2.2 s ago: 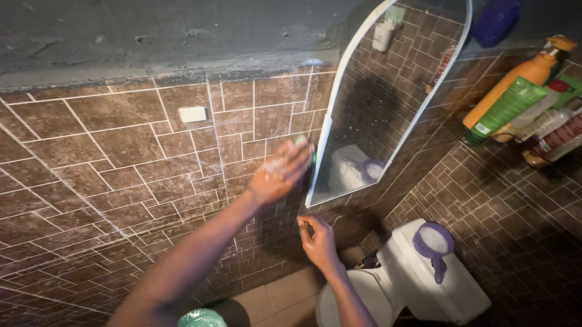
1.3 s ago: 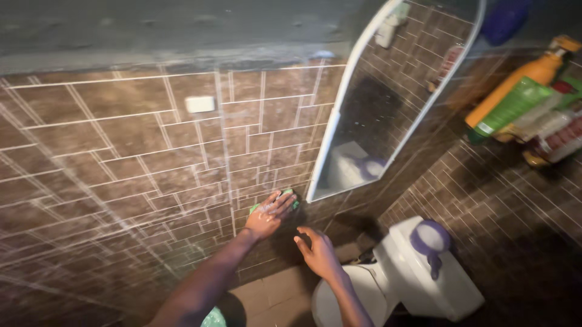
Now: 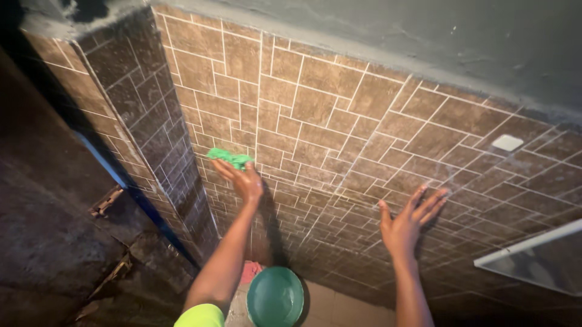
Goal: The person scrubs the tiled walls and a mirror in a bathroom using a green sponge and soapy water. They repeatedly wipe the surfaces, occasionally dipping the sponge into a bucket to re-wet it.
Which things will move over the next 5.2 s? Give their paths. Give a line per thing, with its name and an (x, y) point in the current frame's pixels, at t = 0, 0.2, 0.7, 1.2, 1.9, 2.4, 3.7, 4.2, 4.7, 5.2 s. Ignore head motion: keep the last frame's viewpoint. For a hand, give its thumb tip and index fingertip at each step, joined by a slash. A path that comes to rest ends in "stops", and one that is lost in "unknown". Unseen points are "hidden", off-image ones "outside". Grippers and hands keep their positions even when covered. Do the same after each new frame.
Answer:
green mesh sponge: (231, 159) (275, 166) (383, 198) (446, 220) (437, 226) (462, 315) outside outside outside outside
left hand: (250, 161)/(216, 157) (294, 169)/(258, 160) (392, 214)/(386, 194) (440, 241)/(461, 224) (425, 238)/(452, 232) (461, 303)/(468, 292) outside outside outside outside
right hand: (379, 203)/(425, 185) (377, 207)/(416, 187) (415, 233)/(421, 209) (449, 249)/(467, 233) (434, 261)/(446, 246) (470, 320)/(486, 307) outside outside outside outside

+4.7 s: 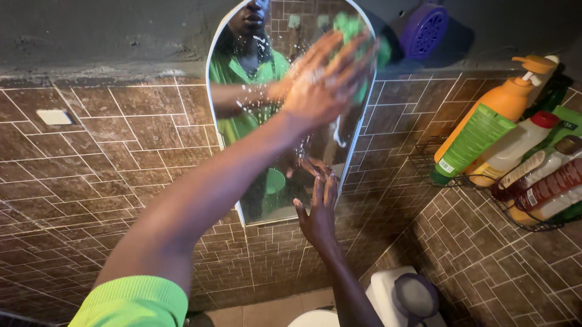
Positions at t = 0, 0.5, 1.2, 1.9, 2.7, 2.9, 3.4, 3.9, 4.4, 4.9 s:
green mesh sponge: (358, 53) (356, 63) (233, 79) (254, 81) (264, 199) (263, 193) (310, 91) (344, 155) (322, 190) (333, 168)
left hand: (357, 90)/(374, 64) (352, 105)/(380, 75) (249, 99)/(251, 68) (282, 111)/(277, 81) (262, 222)/(277, 208) (257, 215)/(275, 200) (319, 124)/(325, 86) (338, 183)/(356, 163) (323, 218)/(337, 202) (341, 189)/(352, 171)
right hand: (295, 202)/(321, 173) (294, 199)/(321, 173) (296, 199)/(317, 173) (304, 192)/(327, 166) (309, 193)/(328, 167) (309, 196)/(328, 170) (323, 196)/(341, 173) (357, 198)/(358, 187) (354, 212)/(350, 203) (359, 206)/(339, 206)

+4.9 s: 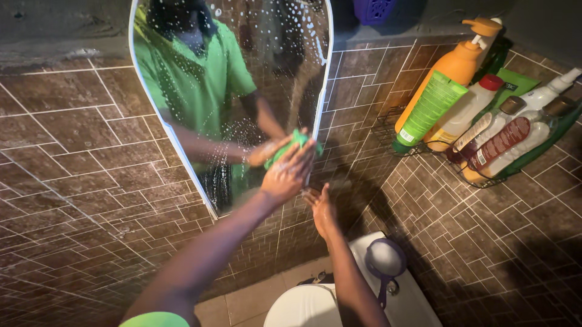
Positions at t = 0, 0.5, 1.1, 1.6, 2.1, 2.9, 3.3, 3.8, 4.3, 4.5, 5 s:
green mesh sponge: (296, 149) (275, 187) (256, 193) (287, 150) (255, 196) (230, 199) (217, 210) (257, 203) (284, 161) (218, 108) (163, 65)
left hand: (307, 170)/(316, 151) (278, 214)/(289, 195) (258, 219)/(268, 200) (286, 173)/(299, 155) (259, 218)/(271, 202) (230, 221)/(242, 199) (218, 232)/(224, 207) (257, 218)/(260, 207) (285, 176)/(287, 159) (222, 124)/(221, 112) (195, 96)/(170, 67)
right hand: (327, 184)/(308, 187) (321, 184)/(311, 184) (316, 179)/(303, 181) (317, 181)/(299, 179) (318, 180)/(301, 180) (297, 182)/(304, 176) (297, 182)/(302, 177) (300, 182)/(301, 178) (315, 184)/(303, 184) (305, 186)/(303, 181) (284, 173)/(290, 168)

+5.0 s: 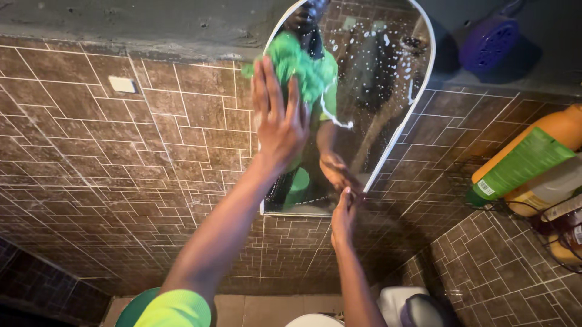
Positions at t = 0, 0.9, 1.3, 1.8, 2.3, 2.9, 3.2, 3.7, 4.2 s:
green mesh sponge: (289, 73) (402, 126) (421, 45) (295, 94) (373, 113) (334, 205) (313, 200) (289, 140) (274, 212)
left hand: (303, 102)/(294, 76) (389, 152)/(412, 136) (399, 69)/(423, 38) (302, 120)/(303, 101) (360, 144)/(378, 121) (332, 227)/(343, 208) (305, 220)/(320, 208) (283, 157)/(293, 147) (264, 234)/(272, 229)
right hand: (347, 191)/(352, 189) (362, 203)/(365, 191) (360, 203)/(368, 197) (358, 201)/(366, 194) (372, 208)/(367, 201) (378, 218)/(373, 205) (362, 217)/(362, 203) (346, 211)/(357, 201) (333, 216)/(341, 203)

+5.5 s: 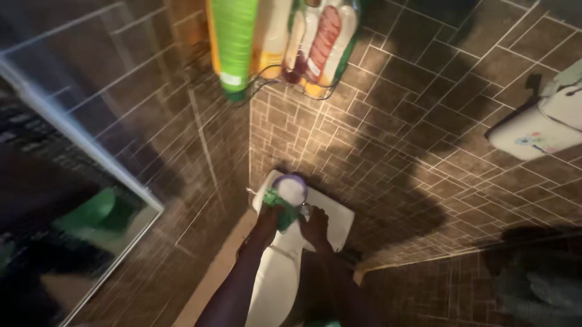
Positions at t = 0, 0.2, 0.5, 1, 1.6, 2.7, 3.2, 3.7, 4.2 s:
green mesh sponge: (279, 207) (296, 182) (295, 186) (299, 183) (294, 189) (295, 176) (382, 110) (415, 40) (410, 12)
left hand: (282, 204)/(282, 198) (301, 191)/(295, 178) (300, 203)/(300, 185) (305, 187)/(299, 180) (301, 196)/(294, 191) (306, 175)/(290, 181) (382, 122)/(377, 98) (453, 57)/(447, 23) (439, 23)/outside
right hand: (301, 214)/(309, 207) (303, 206)/(309, 200) (299, 187)/(297, 186) (306, 176)/(293, 177) (303, 184)/(297, 187) (299, 182)/(302, 175) (358, 168)/(363, 145) (430, 114)/(455, 89) (435, 119)/(470, 85)

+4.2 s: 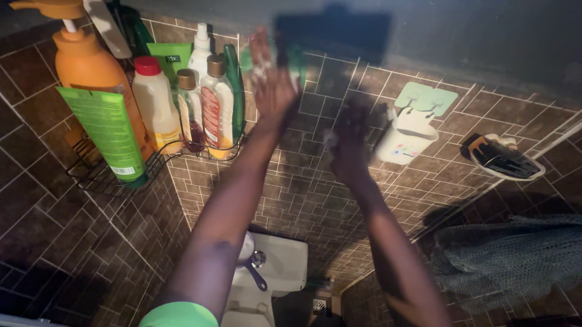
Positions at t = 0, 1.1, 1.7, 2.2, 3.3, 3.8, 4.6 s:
green mesh sponge: (273, 64) (318, 121) (275, 139) (299, 280) hidden hidden hidden
left hand: (299, 67)/(278, 34) (325, 134)/(330, 117) (286, 138)/(266, 119) (303, 284)/(302, 264) unknown
right hand: (331, 139)/(343, 106) (331, 240)/(336, 216) (342, 300)/(347, 284) (310, 282)/(305, 272) unknown

